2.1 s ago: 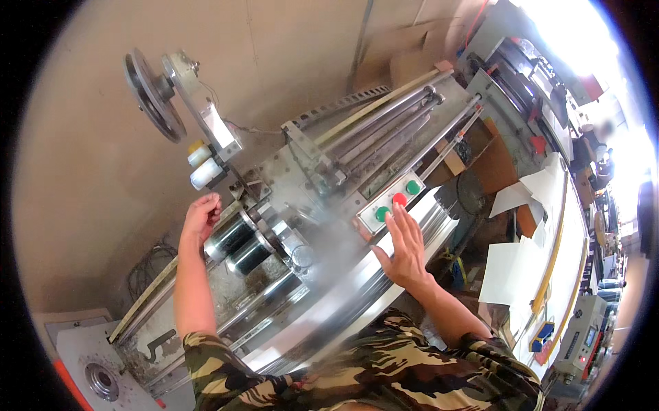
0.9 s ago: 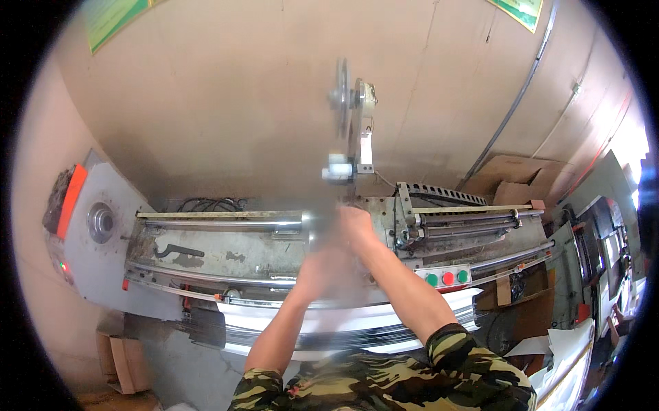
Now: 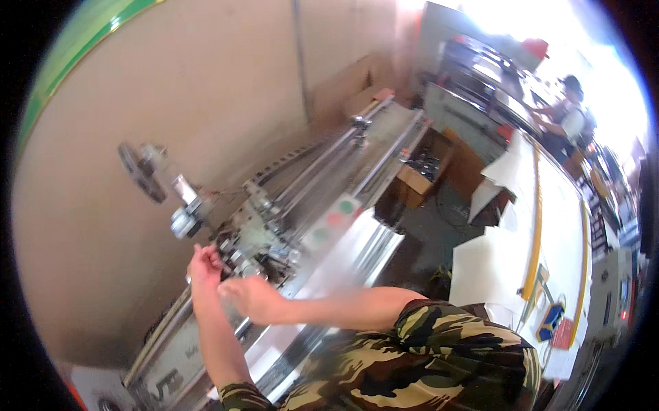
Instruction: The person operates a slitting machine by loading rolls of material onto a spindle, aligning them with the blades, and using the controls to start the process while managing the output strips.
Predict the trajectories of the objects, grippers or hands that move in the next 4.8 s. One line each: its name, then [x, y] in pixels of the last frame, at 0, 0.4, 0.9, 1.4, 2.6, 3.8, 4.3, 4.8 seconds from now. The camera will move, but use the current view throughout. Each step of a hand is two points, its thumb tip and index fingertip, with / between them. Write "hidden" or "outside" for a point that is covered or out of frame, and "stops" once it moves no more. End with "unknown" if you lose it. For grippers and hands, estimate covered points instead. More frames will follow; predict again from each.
left hand: [197, 244]/[206, 246] [200, 258]/[204, 257] [243, 288]/[249, 287] [232, 269]/[242, 268] [257, 287]/[260, 288] [201, 242]/[204, 250] [194, 249]/[196, 256] [193, 264]/[192, 269]
right hand: [224, 292]/[225, 291] [240, 277]/[242, 279] [213, 251]/[213, 261] [243, 258]/[244, 257] [223, 246]/[223, 250] [385, 130]/[380, 138] [463, 100]/[461, 95] [460, 124]/[459, 116]

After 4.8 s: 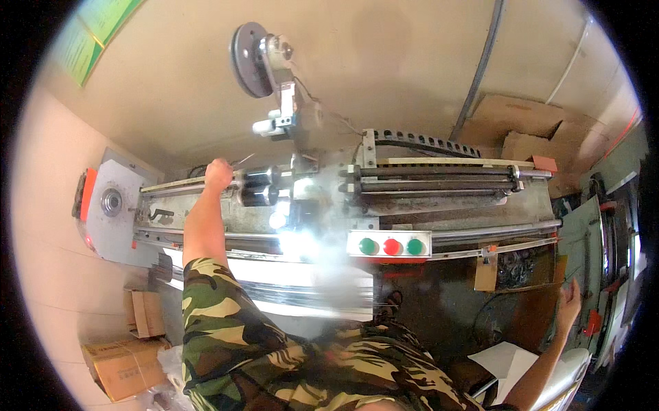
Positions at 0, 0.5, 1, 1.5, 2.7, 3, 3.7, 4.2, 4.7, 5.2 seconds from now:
thin dark rod: [252, 155] [362, 229] [447, 291] [549, 342] [565, 306] [596, 328] hidden hidden hidden hidden
thin dark rod: hidden hidden hidden hidden hidden hidden hidden hidden [633, 249] [542, 191]
left hand: [228, 167]/[226, 170] [263, 195]/[264, 199] [244, 171]/[242, 174] [419, 202]/[416, 200] [554, 305]/[562, 304] [563, 263]/[569, 257] [557, 311]/[558, 304] [558, 308]/[559, 301] [583, 257]/[589, 236] [491, 243]/[481, 247]
right hand: [565, 289]/[574, 279] [500, 282]/[511, 265] [442, 295]/[450, 285] [546, 345]/[547, 342] [569, 317]/[555, 317] [596, 333]/[594, 332] unknown

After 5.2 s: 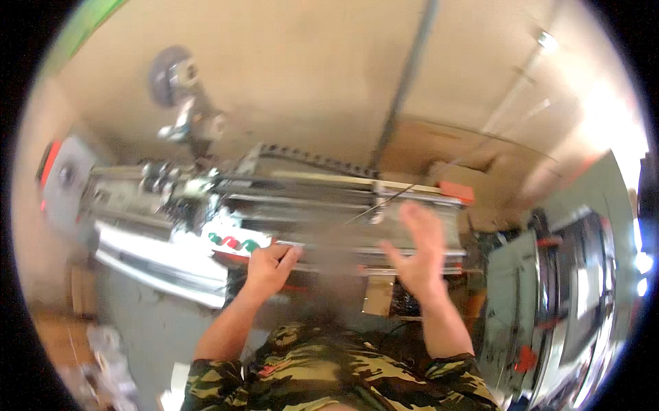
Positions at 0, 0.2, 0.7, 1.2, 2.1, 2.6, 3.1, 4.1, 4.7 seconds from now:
thin dark rod: [386, 201] [282, 236] [193, 255] [194, 243] [175, 209] [178, 186] [175, 181] [177, 179] [186, 181]
left hand: [297, 249]/[295, 253] [242, 264]/[239, 262] [155, 267]/[153, 265] [134, 209]/[133, 205] [164, 170]/[169, 161] [158, 184]/[165, 177] [160, 186]/[164, 181] [166, 182]/[166, 185] [166, 181]/[169, 173]
right hand: [382, 247]/[400, 209] [365, 217]/[352, 181] [218, 249]/[223, 246] [183, 250]/[191, 250] [169, 214]/[179, 216] [180, 187]/[188, 187] [174, 183]/[177, 182] [178, 181]/[180, 178] [191, 182]/[199, 177]

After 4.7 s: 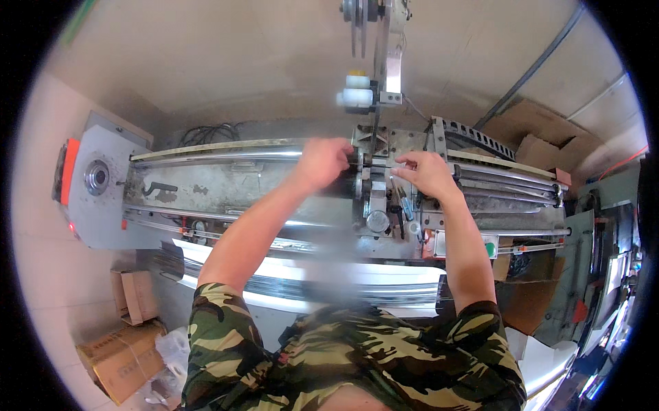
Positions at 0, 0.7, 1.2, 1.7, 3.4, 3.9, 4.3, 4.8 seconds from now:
thin dark rod: [386, 167] [388, 173] [387, 172] [388, 171] [318, 176] [222, 167] [223, 162] [241, 155]
left hand: [344, 166]/[347, 153] [343, 195]/[351, 167] [349, 182]/[351, 171] [344, 180]/[349, 167] [289, 176]/[290, 168] [204, 172]/[206, 165] [152, 158]/[152, 163] [140, 156]/[143, 156]
right hand: [397, 170]/[402, 163] [401, 177]/[405, 174] [408, 184]/[421, 156] [470, 256]/[485, 245] [323, 329]/[325, 326] [231, 279]/[234, 275] [200, 213]/[192, 196] [202, 205]/[197, 194]

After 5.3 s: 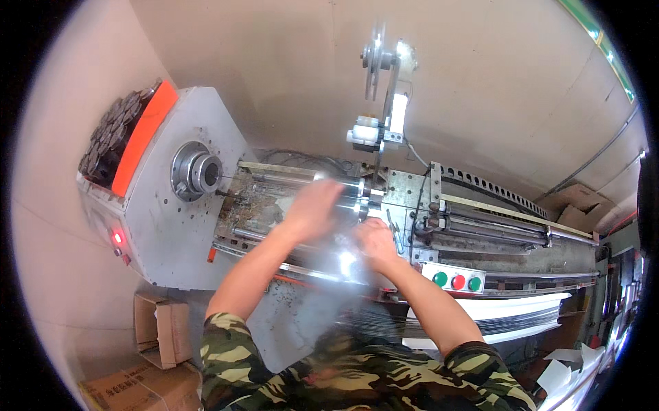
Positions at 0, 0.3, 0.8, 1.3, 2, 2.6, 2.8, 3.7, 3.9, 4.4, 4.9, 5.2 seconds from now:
thin dark rod: [366, 202] [364, 201] [363, 208] [375, 199] [369, 197] [359, 199] [352, 198] [351, 200] [351, 200] [357, 201] [365, 202] [366, 201]
left hand: [332, 212]/[338, 187] [337, 209]/[339, 199] [340, 220]/[341, 211] [333, 210]/[341, 194] [345, 208]/[350, 198] [322, 217]/[333, 175] [295, 204]/[306, 170] [299, 196]/[310, 173] [299, 195]/[311, 174] [302, 198]/[314, 176] [307, 198]/[319, 178] [310, 199]/[321, 178]
right hand: [347, 243]/[348, 233] [344, 250]/[342, 236] [348, 249]/[347, 244] [419, 289]/[436, 266] [370, 204]/[390, 193] [366, 206]/[386, 196] [364, 207]/[386, 196] [366, 208]/[386, 199] [367, 209]/[385, 200] [371, 206]/[388, 199] [374, 209]/[389, 202] [375, 209]/[392, 202]

